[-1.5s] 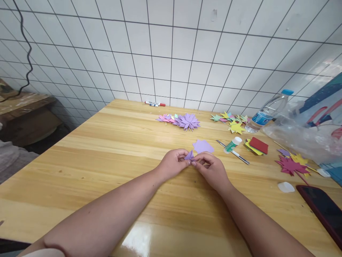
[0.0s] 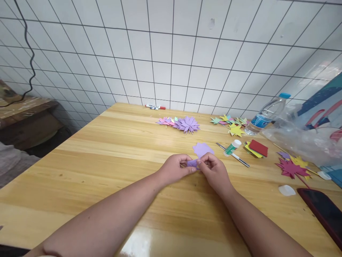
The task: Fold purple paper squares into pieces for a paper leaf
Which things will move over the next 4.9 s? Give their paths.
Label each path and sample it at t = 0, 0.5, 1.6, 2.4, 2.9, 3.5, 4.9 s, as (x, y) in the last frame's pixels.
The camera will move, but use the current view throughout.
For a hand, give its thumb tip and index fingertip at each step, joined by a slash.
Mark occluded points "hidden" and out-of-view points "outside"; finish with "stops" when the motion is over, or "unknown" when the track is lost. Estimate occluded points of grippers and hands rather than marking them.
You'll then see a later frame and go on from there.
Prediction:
left hand: (196, 169)/(194, 167) (192, 163)/(191, 159) (193, 166)/(194, 169) (193, 163)/(192, 163) (194, 163)/(192, 164) (192, 160)/(193, 160) (195, 168)/(194, 163)
right hand: (197, 161)/(201, 166) (196, 161)/(198, 163) (194, 165)/(190, 160) (196, 163)/(194, 162) (198, 162)/(198, 160) (199, 162)/(192, 161) (199, 165)/(192, 163)

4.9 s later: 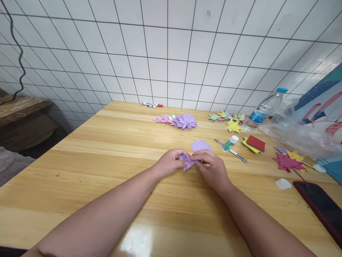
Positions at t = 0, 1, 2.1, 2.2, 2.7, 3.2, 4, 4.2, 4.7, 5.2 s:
left hand: (192, 164)/(192, 160) (193, 162)/(192, 158) (193, 162)/(191, 156) (193, 163)/(191, 155) (193, 160)/(192, 158) (189, 156)/(187, 159) (189, 157)/(186, 162) (188, 153)/(185, 159) (192, 159)/(189, 162) (191, 160)/(191, 163)
right hand: (196, 161)/(190, 160) (197, 158)/(191, 159) (197, 157)/(191, 153) (198, 154)/(193, 151) (193, 158)/(193, 163) (190, 161)/(189, 164) (192, 160)/(191, 164) (191, 161)/(191, 161) (193, 159)/(191, 157) (194, 159)/(192, 158)

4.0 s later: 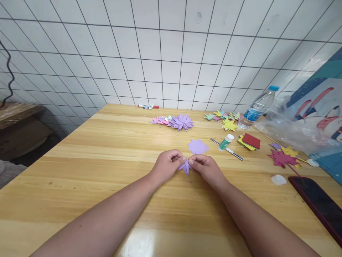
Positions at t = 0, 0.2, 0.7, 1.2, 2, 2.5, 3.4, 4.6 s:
folded purple paper piece: (185, 166) (186, 160) (186, 161) (186, 163) (186, 162) (186, 164) (187, 158) (186, 158)
right hand: (189, 161)/(189, 165) (188, 162)/(188, 162) (190, 160)/(188, 157) (191, 160)/(190, 159) (191, 158)/(189, 159) (189, 161)/(189, 162) (188, 163)/(192, 145) (194, 154)/(192, 155)

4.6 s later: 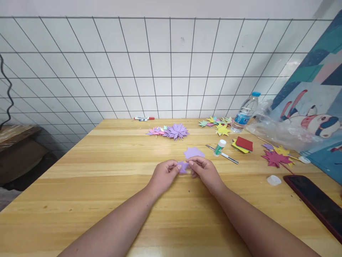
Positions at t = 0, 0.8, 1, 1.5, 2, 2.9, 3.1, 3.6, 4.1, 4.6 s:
folded purple paper piece: (183, 167) (169, 158) (165, 151) (162, 152) stops
stack of purple paper squares: (194, 153) (193, 158) (193, 159) (192, 162) (194, 161) (198, 156) stops
purple paper square: hidden hidden hidden (185, 157) (175, 157) (175, 157) (175, 157) (177, 160) (182, 164) (187, 166)
left hand: (181, 166)/(182, 170) (167, 157)/(167, 148) (165, 155)/(162, 146) (177, 161)/(186, 176) (176, 157)/(176, 161) (176, 157)/(176, 162) (176, 157)/(176, 161) (178, 159)/(178, 159) (182, 164)/(185, 169) (187, 172)/(188, 173)
right hand: (190, 162)/(188, 163) (192, 166)/(191, 162) (193, 164)/(191, 164) (192, 163)/(188, 160) (196, 159)/(198, 150) (199, 159)/(203, 144) (200, 158)/(203, 144) (196, 165)/(186, 158) (188, 166)/(187, 167) (188, 168)/(187, 160)

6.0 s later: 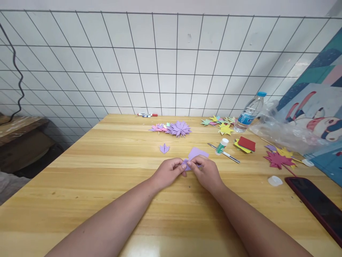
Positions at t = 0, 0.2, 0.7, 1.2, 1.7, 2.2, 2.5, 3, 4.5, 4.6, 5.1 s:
purple paper square: (186, 165) (187, 165) (186, 167) (186, 165) (187, 161) (188, 161) (185, 160) (187, 160) stops
left hand: (187, 165)/(186, 172) (187, 165)/(185, 174) (186, 164)/(182, 177) (187, 167)/(183, 177) (185, 162)/(184, 168) (184, 164)/(183, 171) (183, 162)/(181, 170) (185, 163)/(183, 170) (183, 158)/(185, 158) stops
right hand: (189, 161)/(190, 167) (189, 162)/(190, 168) (189, 162)/(192, 170) (189, 162)/(192, 171) (186, 166)/(186, 166) (186, 165)/(188, 168) (189, 160)/(188, 169) (186, 163)/(186, 165) (190, 162)/(192, 149) (191, 163)/(189, 155) (195, 163)/(191, 162)

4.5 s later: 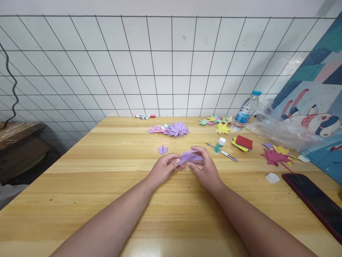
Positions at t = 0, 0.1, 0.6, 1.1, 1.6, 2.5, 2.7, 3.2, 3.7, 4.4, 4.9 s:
left hand: (182, 160)/(184, 159) (183, 160)/(184, 159) (183, 161)/(183, 158) (183, 162)/(183, 158) (184, 164)/(184, 160) (188, 165)/(187, 167) (187, 165)/(186, 170) (185, 165)/(185, 168) (183, 164)/(182, 171) (183, 161)/(182, 166) (185, 164)/(184, 167)
right hand: (189, 162)/(190, 150) (189, 164)/(188, 156) (193, 164)/(190, 163) (192, 169)/(182, 164) (186, 163)/(188, 165) (188, 162)/(188, 164) (188, 161)/(188, 163) (184, 165)/(183, 162) (189, 159)/(188, 169) (192, 157)/(190, 159) (189, 159)/(188, 160)

